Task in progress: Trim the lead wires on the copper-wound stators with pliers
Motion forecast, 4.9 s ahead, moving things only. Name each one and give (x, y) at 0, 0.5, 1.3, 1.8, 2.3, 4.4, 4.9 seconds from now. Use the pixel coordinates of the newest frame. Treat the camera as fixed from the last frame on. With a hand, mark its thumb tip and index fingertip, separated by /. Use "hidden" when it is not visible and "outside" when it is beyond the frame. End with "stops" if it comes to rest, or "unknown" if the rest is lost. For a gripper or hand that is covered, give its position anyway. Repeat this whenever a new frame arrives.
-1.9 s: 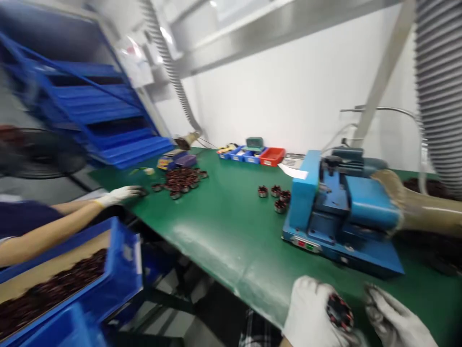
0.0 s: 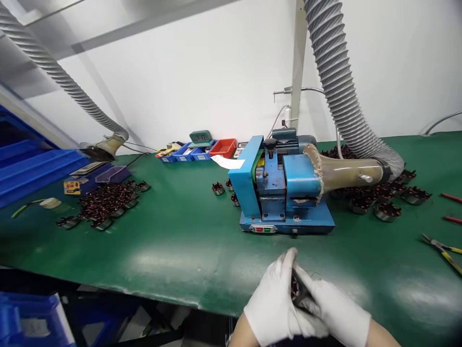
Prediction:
left hand: (315, 333)/(290, 252) (303, 335)/(295, 255) (296, 293)/(305, 288) (298, 289)/(308, 289) (298, 289)/(308, 290) unknown
right hand: (307, 301)/(289, 263) (303, 305)/(288, 263) (304, 282)/(311, 294) (319, 282)/(315, 278) (340, 271)/(334, 268) unknown

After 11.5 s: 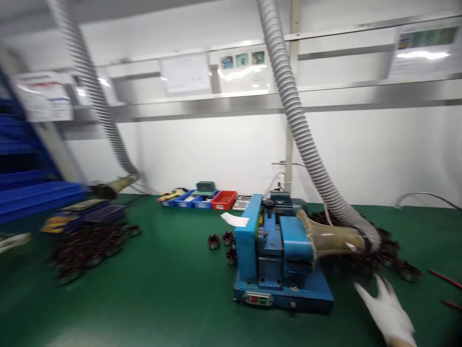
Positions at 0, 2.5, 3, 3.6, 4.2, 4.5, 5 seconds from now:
copper-wound stator: (232, 256) hidden (221, 322) outside outside outside outside
copper-wound stator: (214, 242) hidden (222, 306) (200, 324) stops
copper-wound stator: (228, 238) hidden (207, 295) stops

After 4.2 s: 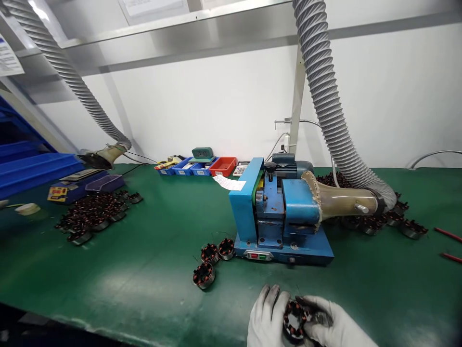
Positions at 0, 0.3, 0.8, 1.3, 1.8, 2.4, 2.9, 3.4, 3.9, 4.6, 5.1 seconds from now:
copper-wound stator: (296, 321) (293, 321) (301, 328) (299, 324) (296, 324) (299, 321) (296, 325) (305, 321) (306, 325) (308, 323) (310, 324)
left hand: (299, 333)/(286, 292) (293, 337)/(275, 286) outside/(287, 302) (308, 338)/(291, 296) (297, 345)/(293, 292) (308, 341)/(292, 291) outside/(295, 291) (301, 338)/(311, 300) (301, 336)/(312, 321) (303, 330)/(314, 329) (305, 327)/(314, 328)
right hand: (301, 326)/(292, 302) (299, 310)/(288, 307) (309, 341)/(295, 316) (327, 295)/(326, 293) (308, 342)/(289, 310) (312, 314)/(293, 298) (349, 332)/(326, 310) (321, 333)/(303, 318) (311, 317)/(318, 338) (329, 317)/(322, 322) (333, 327)/(322, 321)

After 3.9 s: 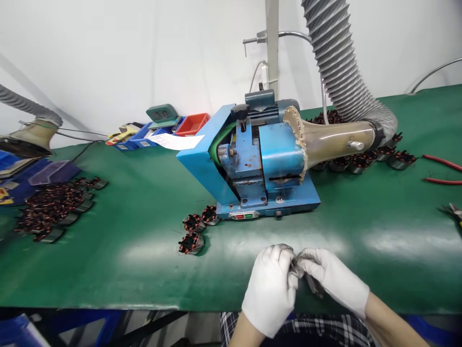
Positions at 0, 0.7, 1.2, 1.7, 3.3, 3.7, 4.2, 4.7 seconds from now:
copper-wound stator: (291, 267) (293, 265) (295, 266) (286, 268) (300, 293) (299, 276) (291, 275) (299, 278)
left hand: (287, 276)/(297, 263) (288, 271)/(298, 269) (290, 269)/(299, 268) (289, 274)/(290, 251) (297, 306)/(295, 280) (305, 294)/(315, 285) (293, 290)/(295, 261) (306, 286)/(313, 266)
right hand: (296, 261)/(302, 274) (312, 257)/(306, 261) (317, 265)/(306, 263) (303, 262)/(295, 264) (323, 279)/(317, 289) (324, 267)/(314, 271) (319, 274)/(309, 277) unknown

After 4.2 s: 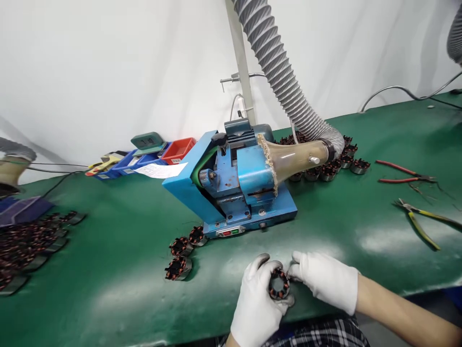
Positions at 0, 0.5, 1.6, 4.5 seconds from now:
yellow-handled pliers: (417, 215) hidden (319, 302) hidden
copper-wound stator: (279, 284) (284, 284) (293, 286) hidden
copper-wound stator: (178, 268) (178, 268) (178, 268) (255, 276)
left hand: (282, 300)/(281, 270) (291, 292)/(295, 271) (287, 289)/(296, 288) (271, 303)/(255, 270)

